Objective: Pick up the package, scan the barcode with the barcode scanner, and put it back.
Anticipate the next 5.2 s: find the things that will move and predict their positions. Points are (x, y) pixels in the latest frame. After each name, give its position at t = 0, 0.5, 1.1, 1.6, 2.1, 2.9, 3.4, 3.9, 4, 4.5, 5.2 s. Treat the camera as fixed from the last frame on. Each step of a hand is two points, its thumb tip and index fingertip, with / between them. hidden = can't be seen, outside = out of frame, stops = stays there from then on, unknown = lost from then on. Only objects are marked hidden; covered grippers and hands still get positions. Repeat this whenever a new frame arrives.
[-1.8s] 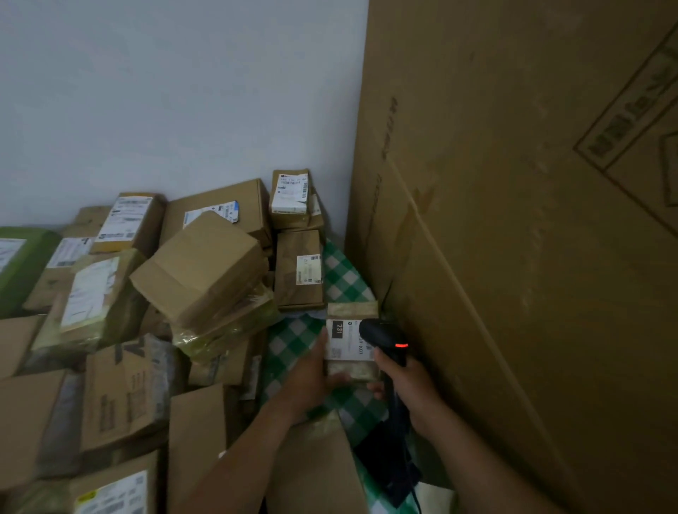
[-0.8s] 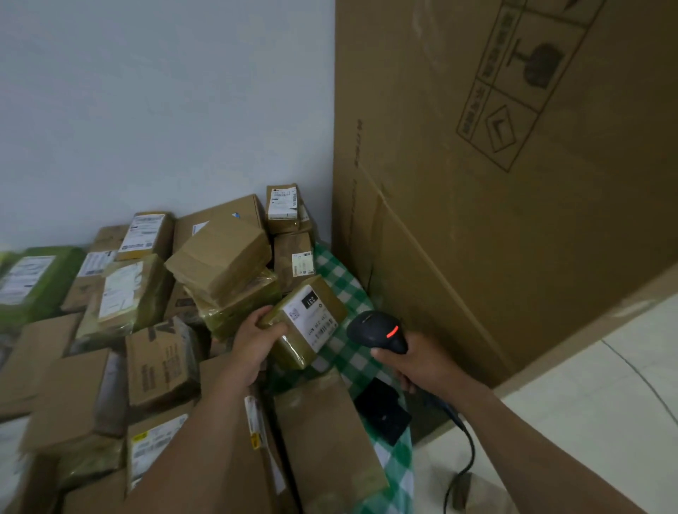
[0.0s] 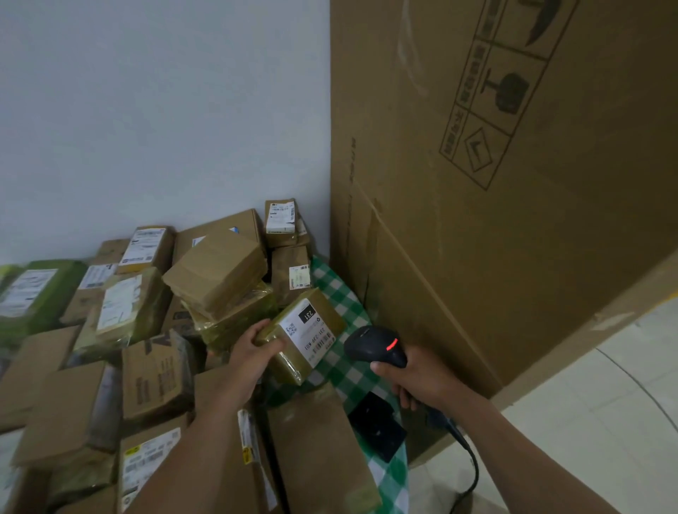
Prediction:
black barcode scanner: (385, 353) (398, 326) (380, 313) (330, 285) (362, 280) (369, 302) (338, 292) (361, 297) (367, 304) (382, 341) (393, 467)
small taped package with black-and-white label: (303, 335) (336, 324) (351, 327) stops
plain brown cardboard box: (215, 271) (215, 271) (215, 271) (224, 261) (290, 275) (305, 338) (317, 362) stops
yellow-taped package with blue print: (235, 317) (235, 317) (235, 317) (235, 317) (235, 317) (235, 317) (234, 295) (289, 316) (295, 320) (306, 327) (306, 327)
wide taped cardboard box: (322, 453) (322, 453) (322, 453) (322, 453) (322, 453) (322, 453) (322, 453) (322, 453) (322, 453) (327, 455) (322, 439)
left hand: (288, 342)/(270, 322) (319, 319)/(316, 321) (334, 325)/(328, 307) (235, 288)/(186, 249) (305, 305)/(258, 263) (319, 351)/(283, 332) (248, 317)/(208, 275) (311, 316)/(265, 302) (318, 322)/(270, 309) (324, 410)/(283, 387) (343, 495)/(278, 467)
right hand: (371, 365)/(383, 372) (380, 328)/(387, 348) (364, 316)/(368, 328) (314, 293)/(324, 308) (343, 286)/(349, 300) (352, 309)/(358, 321) (322, 299)/(331, 311) (343, 305)/(352, 316) (348, 311)/(359, 324) (363, 350)/(372, 366) (374, 474)/(377, 476)

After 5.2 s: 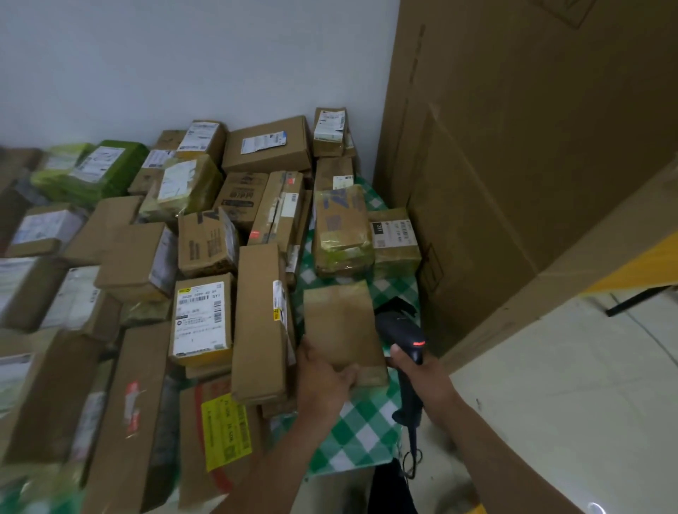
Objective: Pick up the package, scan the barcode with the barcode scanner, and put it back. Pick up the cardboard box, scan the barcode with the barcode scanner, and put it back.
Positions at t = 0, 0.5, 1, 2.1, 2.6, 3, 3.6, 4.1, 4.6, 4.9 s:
black barcode scanner: (407, 348) (429, 361) (456, 373) (456, 392) (457, 424) (461, 420) (483, 364) (451, 363) (429, 371) (430, 368)
wide taped cardboard box: (343, 333) (340, 353) (361, 384) (373, 405) (292, 359) (299, 362) (351, 340) (352, 348) (377, 367) (378, 358)
left hand: (357, 363)/(303, 334) (350, 400)/(290, 357) (357, 424)/(285, 372) (357, 453)/(317, 384) (318, 404)/(224, 354) (319, 408)/(227, 356) (354, 374)/(296, 335) (382, 391)/(328, 353) (371, 376)/(357, 353) (380, 386)/(339, 361)
right hand: (388, 350)/(391, 353) (418, 357)/(408, 348) (430, 376)/(429, 363) (439, 398)/(441, 398) (434, 440)/(448, 456) (444, 445)/(442, 441) (461, 376)/(484, 414) (433, 375)/(451, 397) (409, 382)/(415, 374) (413, 379)/(423, 376)

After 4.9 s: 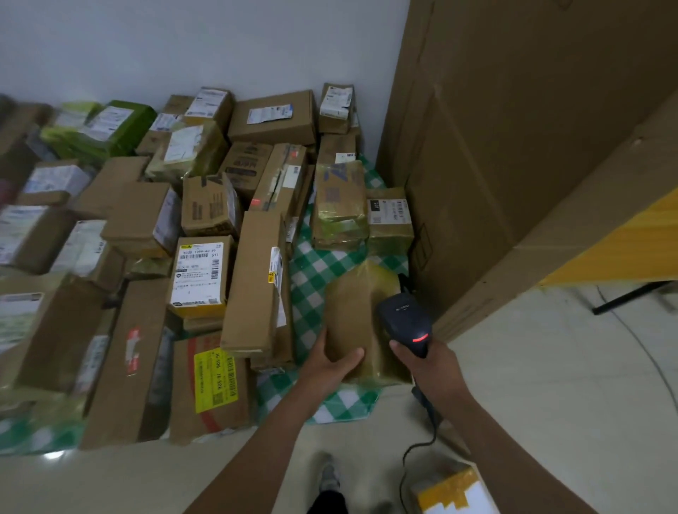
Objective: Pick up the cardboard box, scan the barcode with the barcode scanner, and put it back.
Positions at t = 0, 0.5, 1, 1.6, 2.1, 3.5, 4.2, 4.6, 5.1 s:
black barcode scanner: (410, 333) (382, 306) (336, 251) (337, 262) (355, 233) (409, 231) (413, 258) (356, 274) (334, 277)
wide taped cardboard box: (363, 323) (338, 301) (332, 316) stops
long cardboard box with yellow-and-white label: (255, 283) (255, 283) (256, 272) (244, 255) (212, 227) (316, 266) (386, 274) (366, 289) (366, 289)
long cardboard box with white label: (280, 344) (280, 344) (280, 344) (280, 344) (280, 344) (280, 344) (280, 344) (269, 298) (265, 293)
left hand: (363, 347)/(328, 324) (340, 338)/(321, 310) (281, 318)/(240, 290) (213, 285)/(205, 265) (178, 271)/(158, 243) (289, 300)/(268, 262) (367, 320)/(340, 283) (297, 321)/(249, 313) (290, 334)/(239, 324)
right hand: (393, 341)/(403, 340) (363, 314)/(371, 315) (323, 264)/(335, 278) (320, 277)/(334, 289) (326, 242)/(337, 269) (391, 244)/(401, 254) (398, 272)/(407, 282) (342, 289)/(354, 296) (319, 292)/(332, 303)

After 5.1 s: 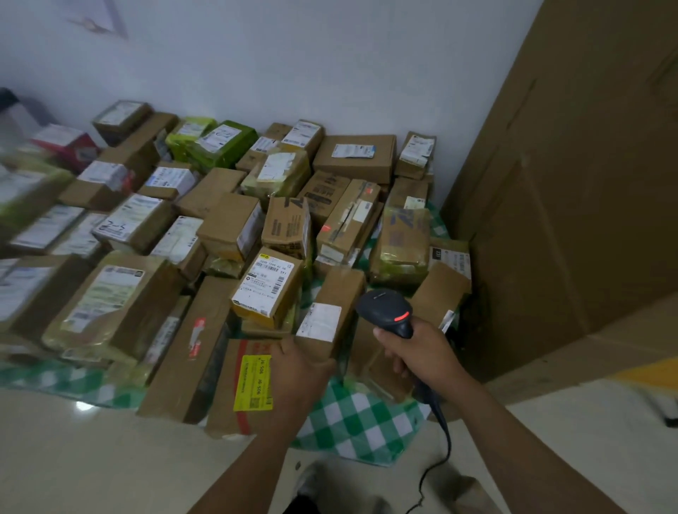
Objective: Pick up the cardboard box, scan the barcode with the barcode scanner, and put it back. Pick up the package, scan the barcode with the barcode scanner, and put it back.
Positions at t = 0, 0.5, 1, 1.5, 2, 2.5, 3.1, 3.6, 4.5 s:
black barcode scanner: (393, 319) (401, 284) (391, 282) (389, 292) (381, 302) (433, 296) (447, 320) (487, 317) (426, 270)
long cardboard box with yellow-and-white label: (424, 323) (424, 323) (424, 323) (424, 323) (424, 323) (424, 323) (424, 323) (438, 333) (342, 324)
long cardboard box with white label: (326, 318) (344, 251) (321, 217) (293, 243) (300, 251) (332, 304) (341, 324) (341, 335) hidden
left hand: (336, 361)/(291, 339) (333, 306)/(316, 282) (296, 289)/(255, 232) (249, 300)/(242, 242) (260, 315)/(244, 253) (331, 349)/(281, 318) (342, 357)/(329, 338) (424, 368)/(394, 313) (350, 357)/(320, 317)
right hand: (376, 330)/(386, 343) (381, 288)/(372, 283) (365, 294)/(369, 303) (366, 302)/(383, 325) (359, 316)/(380, 334) (408, 302)/(418, 328) (427, 328)/(434, 343) (464, 318)/(465, 340) (404, 274)/(409, 289)

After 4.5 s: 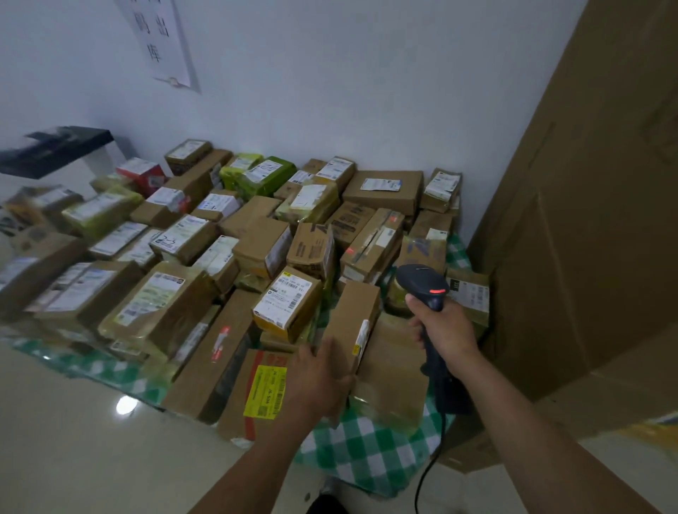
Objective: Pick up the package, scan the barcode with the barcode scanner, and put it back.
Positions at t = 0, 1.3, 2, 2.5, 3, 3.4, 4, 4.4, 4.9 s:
black barcode scanner: (428, 295) (431, 220) (449, 204) (446, 210) (435, 213) (422, 206) (395, 196) (420, 222) (422, 223)
long cardboard box with yellow-and-white label: (347, 341) (352, 326) stops
taped cardboard box with red stickers: (372, 244) (367, 198) (360, 185) (357, 189) (354, 190) (322, 196) (310, 197) stops
long cardboard box with printed characters: (365, 278) (365, 278) (365, 278) (365, 278) (365, 278) (365, 278) (365, 278) (375, 271) (377, 268)
left hand: (354, 374)/(330, 334) (357, 221)/(329, 203) (350, 216)/(318, 180) (342, 230)/(323, 178) (342, 230)/(318, 182) (319, 219)/(278, 203) (323, 245)/(290, 213) (376, 265)/(358, 252) (380, 278)/(354, 262)
right hand: (407, 297)/(411, 312) (414, 225)/(416, 234) (431, 205)/(432, 221) (430, 211)/(430, 226) (421, 215)/(422, 223) (407, 210)/(411, 224) (380, 201)/(385, 207) (407, 226)/(408, 235) (409, 227)/(411, 235)

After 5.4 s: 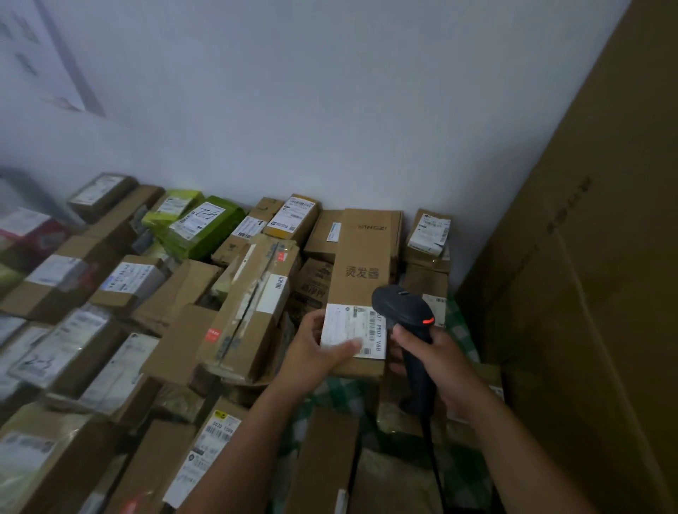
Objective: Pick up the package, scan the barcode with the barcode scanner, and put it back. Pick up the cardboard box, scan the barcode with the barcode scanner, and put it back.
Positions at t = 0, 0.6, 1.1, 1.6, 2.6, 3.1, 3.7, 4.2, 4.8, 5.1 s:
black barcode scanner: (411, 324) (418, 354) (414, 362) (444, 326) (409, 335) (382, 320) (442, 309) (416, 265) (399, 265) (403, 267)
taped cardboard box with red stickers: (250, 307) (250, 307) (250, 307) (250, 307) (250, 307) (253, 296) (354, 318) (355, 340) stops
long cardboard box with printed characters: (360, 291) (345, 286) (343, 296) (341, 318) (355, 341) (347, 384) (347, 384) hidden hidden hidden
small cardboard box with dark print: (311, 286) (311, 286) (311, 286) (311, 286) (311, 286) (311, 286) (311, 286) (315, 289) (318, 286) (322, 258)
left hand: (359, 344)/(331, 312) (308, 301)/(300, 269) (304, 302)/(296, 268) (319, 320)/(310, 309) (340, 359)/(337, 325) (275, 332)/(242, 300) (367, 346)/(339, 311) (340, 315)/(329, 295) (338, 301)/(293, 269) (336, 273)/(286, 247)
right hand: (389, 330)/(384, 322) (399, 372)/(411, 373) (393, 385)/(400, 369) (422, 340)/(430, 355) (392, 343)/(399, 359) (361, 328)/(373, 348) (418, 313)/(424, 333) (395, 269)/(400, 292) (381, 272)/(388, 289) (383, 271)/(386, 285)

